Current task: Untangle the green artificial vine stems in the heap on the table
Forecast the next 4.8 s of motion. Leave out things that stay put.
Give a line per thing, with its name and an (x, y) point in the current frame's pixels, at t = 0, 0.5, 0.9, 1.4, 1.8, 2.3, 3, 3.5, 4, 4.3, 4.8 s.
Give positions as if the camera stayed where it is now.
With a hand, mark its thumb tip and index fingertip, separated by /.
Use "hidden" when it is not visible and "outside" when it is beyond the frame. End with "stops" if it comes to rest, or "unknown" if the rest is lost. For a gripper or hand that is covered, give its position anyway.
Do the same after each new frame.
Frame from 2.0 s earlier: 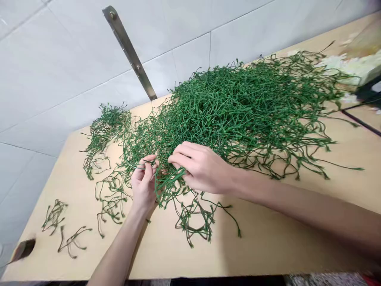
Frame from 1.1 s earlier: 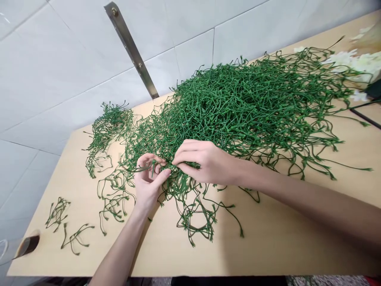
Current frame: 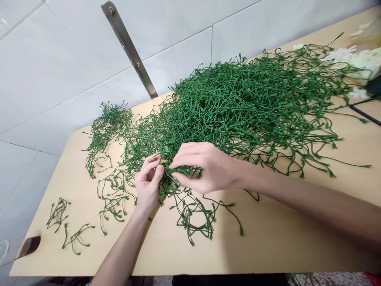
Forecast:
green artificial vine sprig: (168, 172) (173, 174) (177, 178) (182, 180) (184, 179) (185, 180) (184, 182) stops
left hand: (164, 165)/(165, 165) (171, 169)/(167, 166) (176, 172)/(171, 171) (181, 174)/(177, 174) (181, 172)/(177, 176) (181, 173)/(177, 178) (183, 175)/(175, 181) (181, 172)/(174, 176) (179, 170)/(173, 171) (179, 170)/(173, 170) (182, 173)/(180, 187)
right hand: (177, 172)/(174, 173) (175, 166)/(179, 175) (178, 172)/(185, 181) (183, 172)/(190, 180) (184, 167)/(189, 174) (186, 170)/(195, 177) (188, 173)/(195, 179) (176, 175)/(183, 174) (180, 179)/(186, 180) (180, 170)/(185, 177) (185, 173)/(191, 177)

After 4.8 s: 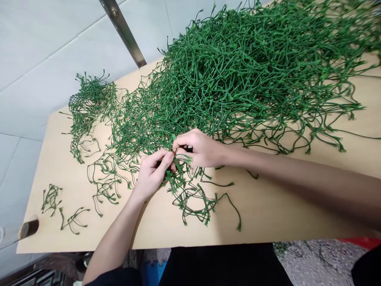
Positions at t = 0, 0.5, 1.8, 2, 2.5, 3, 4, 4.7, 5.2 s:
left hand: (174, 154)/(173, 169) (170, 153)/(171, 165) (173, 155)/(170, 160) (170, 155)/(170, 162) (176, 158)/(177, 164) (177, 156)/(178, 162) (171, 153)/(171, 158) (173, 154)/(172, 158) (170, 150)/(168, 156)
right hand: (178, 154)/(185, 158) (184, 148)/(177, 158) (167, 158)/(177, 161) (170, 160)/(175, 163) (181, 159)/(190, 165) (180, 160)/(186, 166) (172, 159)/(179, 164) (176, 153)/(182, 162) (172, 155)/(177, 160)

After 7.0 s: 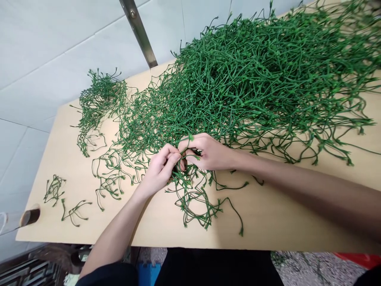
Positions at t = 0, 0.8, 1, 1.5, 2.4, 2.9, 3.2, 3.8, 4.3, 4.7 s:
left hand: (181, 154)/(179, 162) (178, 152)/(177, 151) (177, 152)/(177, 150) (181, 153)/(172, 150) (182, 155)/(181, 158) (182, 157)/(183, 159) (180, 154)/(180, 156) (174, 149)/(171, 149) (176, 148)/(172, 150) (177, 148)/(173, 150)
right hand: (188, 153)/(186, 162) (177, 152)/(186, 159) (177, 160)/(182, 155) (182, 156)/(180, 156) (187, 159)/(189, 161) (188, 157)/(191, 166) (189, 155)/(188, 163) (192, 153)/(190, 160) (178, 159)/(183, 160) (179, 163)/(184, 155)

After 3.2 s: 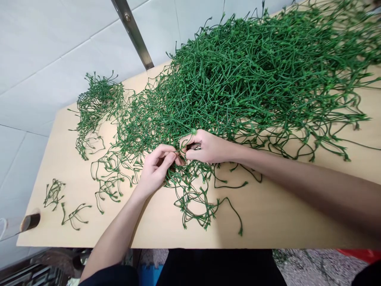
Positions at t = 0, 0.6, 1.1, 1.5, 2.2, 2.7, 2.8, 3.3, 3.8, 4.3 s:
left hand: (176, 154)/(178, 157) (170, 150)/(168, 150) (172, 148)/(169, 151) (173, 149)/(170, 151) (173, 149)/(174, 152) (171, 151)/(169, 151) (173, 151)/(169, 157) (177, 153)/(172, 169) (179, 155)/(176, 171) (174, 154)/(176, 169)
right hand: (186, 155)/(186, 163) (189, 153)/(187, 160) (175, 160)/(180, 161) (176, 164)/(181, 155) (182, 152)/(180, 151) (175, 157)/(176, 155) (175, 161)/(177, 158) (178, 158)/(180, 167) (180, 158)/(186, 171) (182, 151)/(184, 163)

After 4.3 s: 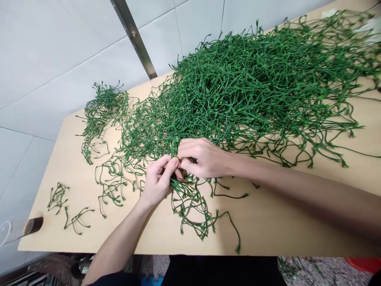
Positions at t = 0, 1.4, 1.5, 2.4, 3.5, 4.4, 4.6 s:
green artificial vine sprig: (179, 174) (176, 165) (176, 165) (180, 168) stops
left hand: (177, 159)/(179, 174) (172, 157)/(170, 154) (173, 157)/(170, 155) (177, 160)/(178, 172) (174, 159)/(175, 172) (175, 159)/(174, 165) (177, 159)/(172, 170)
right hand: (184, 157)/(186, 168) (167, 166)/(179, 163) (169, 165)/(178, 163) (182, 161)/(194, 163) (180, 157)/(184, 163) (178, 169)/(175, 161) (179, 163)/(175, 160)

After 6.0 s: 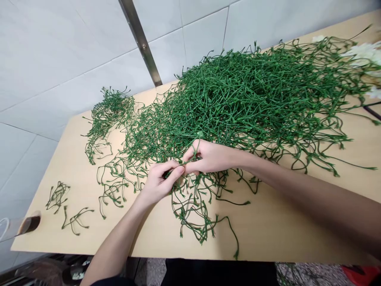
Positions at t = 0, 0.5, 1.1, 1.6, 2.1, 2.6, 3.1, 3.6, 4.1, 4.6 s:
green artificial vine sprig: (185, 172) (184, 173) (179, 169) (176, 165) (178, 169) (183, 172) (182, 176) (179, 167) (176, 167) (176, 165)
left hand: (184, 168)/(181, 179) (181, 167)/(174, 182) (176, 162)/(177, 174) (168, 154)/(169, 155) (175, 159)/(173, 164) (183, 166)/(179, 169) (182, 166)/(179, 182) (173, 157)/(173, 160) stops
right hand: (186, 172)/(192, 177) (185, 168)/(193, 170) (189, 159)/(190, 171) (179, 155)/(179, 162) (177, 167)/(177, 163) (183, 164)/(188, 170) (186, 172)/(192, 178) (177, 159)/(193, 163) (172, 165)/(180, 160) (175, 161)/(175, 148)

